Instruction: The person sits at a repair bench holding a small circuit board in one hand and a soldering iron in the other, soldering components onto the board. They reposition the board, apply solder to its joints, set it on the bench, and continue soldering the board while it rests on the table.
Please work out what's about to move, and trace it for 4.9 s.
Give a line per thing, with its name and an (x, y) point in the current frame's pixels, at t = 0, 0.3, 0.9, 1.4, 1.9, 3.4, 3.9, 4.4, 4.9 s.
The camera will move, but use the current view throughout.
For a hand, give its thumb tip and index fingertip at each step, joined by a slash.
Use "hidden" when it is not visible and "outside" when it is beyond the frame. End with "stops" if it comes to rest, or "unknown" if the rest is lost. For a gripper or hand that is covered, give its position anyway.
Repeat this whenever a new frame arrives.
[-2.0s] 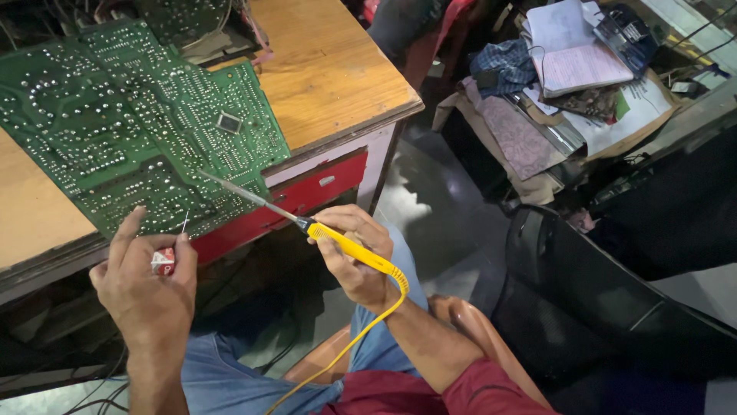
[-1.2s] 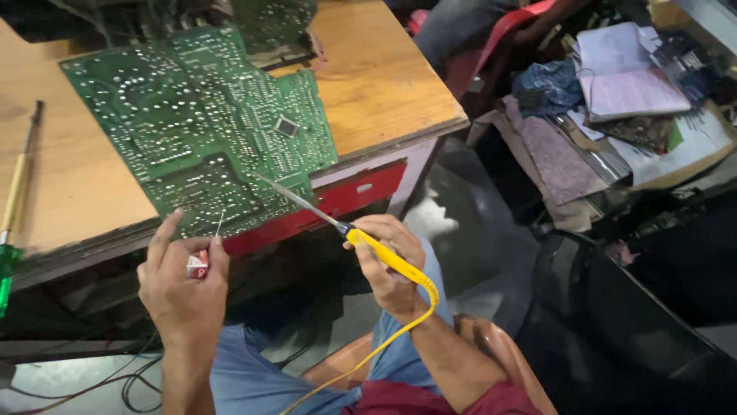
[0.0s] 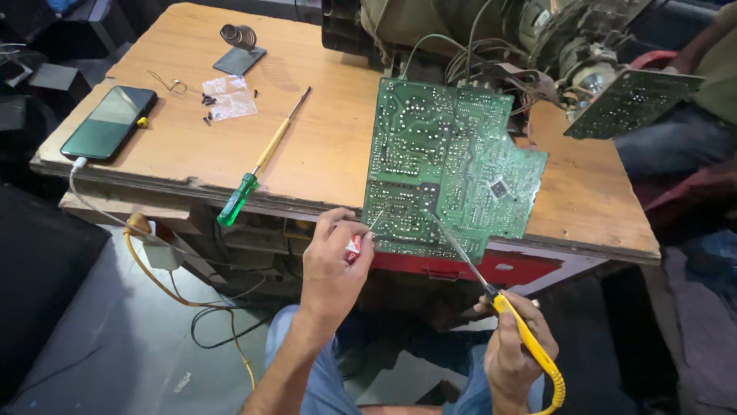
yellow soldering iron: (502, 304) (497, 302) (480, 292) (476, 291) (472, 288) (479, 308) (471, 297) (471, 295) (478, 284)
right hand: (508, 311)/(505, 291) (501, 309)/(499, 290) (484, 299)/(491, 281) (482, 298)/(486, 279) (477, 296)/(483, 276) (486, 319)/(489, 298) (476, 305)/(477, 286) (475, 304)/(476, 286) (483, 287)/(480, 270)

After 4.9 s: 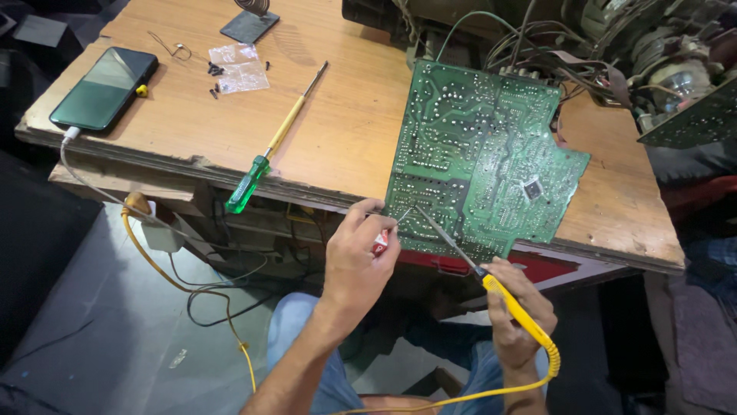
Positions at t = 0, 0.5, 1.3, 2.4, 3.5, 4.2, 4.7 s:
yellow soldering iron: (492, 284) (496, 278) (495, 274) (487, 274) (475, 257) stops
small red and white solder wire box: (381, 241) (384, 241) (385, 240) (379, 240) (366, 224) stops
left hand: (393, 232)/(391, 222) (398, 231)/(394, 222) (399, 228)/(395, 219) (391, 226)/(389, 216) (382, 216)/(378, 208) stops
right hand: (496, 287)/(495, 270) (499, 282)/(496, 267) (495, 278)/(495, 262) (487, 276)/(486, 262) (474, 261)/(475, 248) (474, 259)/(476, 244) (481, 264)/(482, 248)

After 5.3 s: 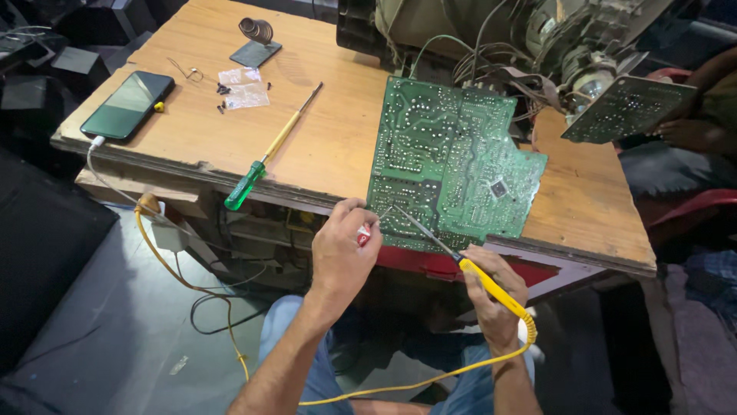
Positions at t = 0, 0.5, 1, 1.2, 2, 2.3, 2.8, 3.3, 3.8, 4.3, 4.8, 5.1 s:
yellow soldering iron: (469, 266) (470, 266) (469, 267) (468, 265) (471, 273) (421, 290) (382, 308) (375, 309) (371, 308) (374, 307) (379, 286) (420, 293)
small red and white solder wire box: (363, 234) (365, 234) (366, 234) (366, 232) (358, 258) (367, 313) (358, 344) (354, 345) (350, 344) (349, 331) (348, 318) (348, 309)
left hand: (377, 225)/(372, 219) (378, 224)/(374, 218) (379, 224)/(375, 218) (378, 224)/(375, 218) (382, 246)/(374, 245) (390, 302)/(386, 290) (370, 330)/(380, 304) (364, 330)/(375, 304) (360, 329)/(370, 304) (367, 330)/(377, 303) (378, 316)/(384, 287) (377, 295)/(365, 272)
right hand: (467, 270)/(467, 258) (470, 270)/(469, 258) (468, 270)/(468, 258) (468, 271)/(467, 257) (474, 280)/(472, 266) (419, 298)/(429, 278) (370, 333)/(386, 290) (364, 332)/(379, 290) (362, 331)/(377, 292) (366, 331)/(377, 291) (382, 304)/(388, 272) (426, 314)/(429, 282)

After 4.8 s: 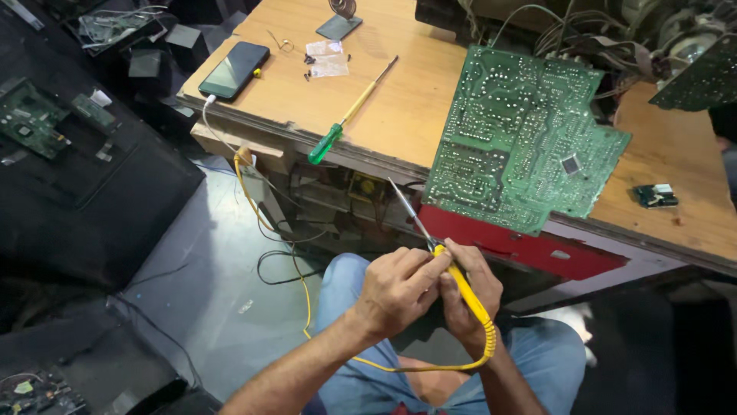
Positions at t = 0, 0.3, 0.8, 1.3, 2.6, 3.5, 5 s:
yellow soldering iron: (442, 254) (481, 267) (535, 283) (519, 266) (704, 208) (705, 231) (660, 256)
small red and white solder wire box: (412, 277) (411, 269) (408, 215) (389, 154) (382, 122) (393, 124) (393, 124)
small blue circuit board: (655, 196) (655, 196) (655, 196) (655, 196) (652, 201) (631, 211) (561, 231)
left hand: (437, 282)/(448, 253) (439, 262)/(431, 238) (425, 210)/(425, 200) (402, 149)/(399, 147) (390, 129)/(372, 100) (565, 213)/(564, 186) (552, 248)/(561, 211)
right hand: (443, 270)/(452, 242) (486, 286)/(491, 258) (532, 297)/(549, 275) (521, 277)/(529, 254) (636, 215)/(680, 199) (603, 230)/(670, 228) (573, 259)/(625, 266)

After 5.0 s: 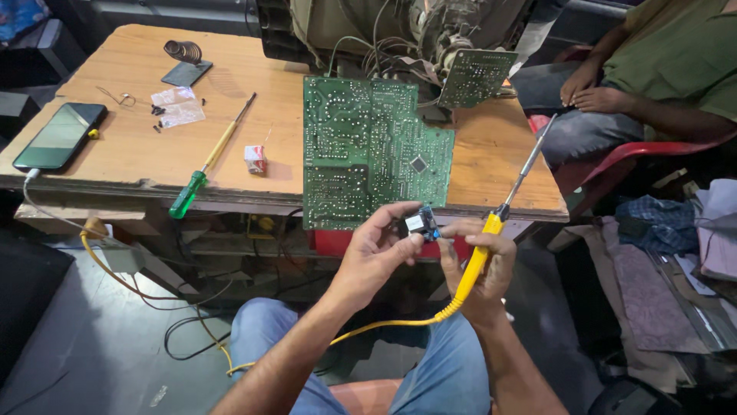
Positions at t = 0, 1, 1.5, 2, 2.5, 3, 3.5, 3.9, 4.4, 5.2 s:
yellow soldering iron: (494, 224) (548, 186) (538, 178) (545, 172) (581, 195) (474, 270) (449, 262) (447, 261) (447, 258) (450, 251)
small blue circuit board: (421, 224) (400, 235) (366, 241) (341, 262) (345, 276) (339, 283) (338, 272) (343, 268) (348, 267) (355, 269)
small orange component with metal leads: hidden hidden hidden hidden hidden (431, 284) (395, 273) (393, 272) (395, 272) (401, 268)
left hand: (420, 240)/(421, 206) (373, 215)/(426, 231) (337, 225)/(392, 239) (349, 286)/(348, 245) (360, 300)/(360, 259) (352, 302)/(353, 266) (345, 280)/(350, 253) (348, 276)/(353, 250) (355, 277)/(363, 252) (363, 278)/(370, 253)
right hand: (439, 245)/(472, 239) (515, 202)/(524, 193) (513, 194)/(518, 187) (523, 188)/(526, 182) (532, 207)/(551, 201) (421, 287)/(451, 281) (398, 281)/(425, 273) (397, 282)/(425, 274) (400, 282)/(426, 272) (406, 274)/(431, 266)

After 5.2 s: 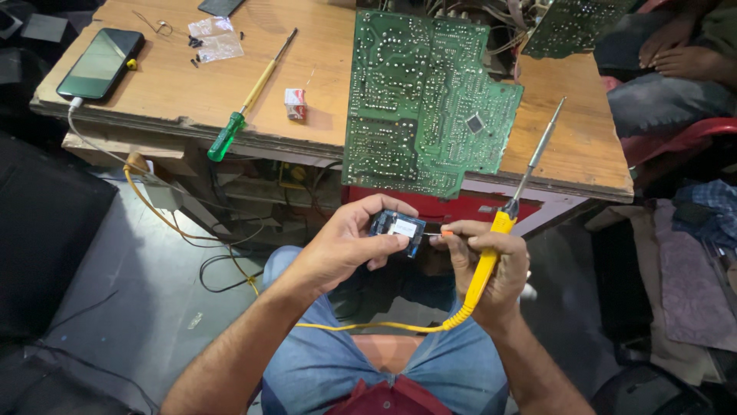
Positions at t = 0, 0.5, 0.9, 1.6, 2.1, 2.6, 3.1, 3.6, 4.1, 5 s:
yellow soldering iron: (503, 222) (503, 222) (500, 224) (496, 212) (497, 208) (499, 212) (501, 210) (499, 210) (493, 210) (508, 218)
small blue circuit board: (398, 232) (401, 233) (402, 233) (407, 229) (411, 228) stops
left hand: (404, 241)/(413, 216) (406, 242)/(416, 218) (407, 242)/(417, 217) (415, 234)/(424, 215) (420, 231)/(428, 213) (422, 233)/(430, 215) (425, 231)/(435, 212) stops
right hand: (450, 241)/(479, 237) (451, 242)/(477, 238) (449, 244)/(470, 238) (452, 246)/(462, 228) (458, 250)/(464, 228) (456, 246)/(469, 231) (457, 247)/(470, 230) (457, 254)/(466, 230) (457, 253)/(463, 226) (452, 240)/(474, 230)

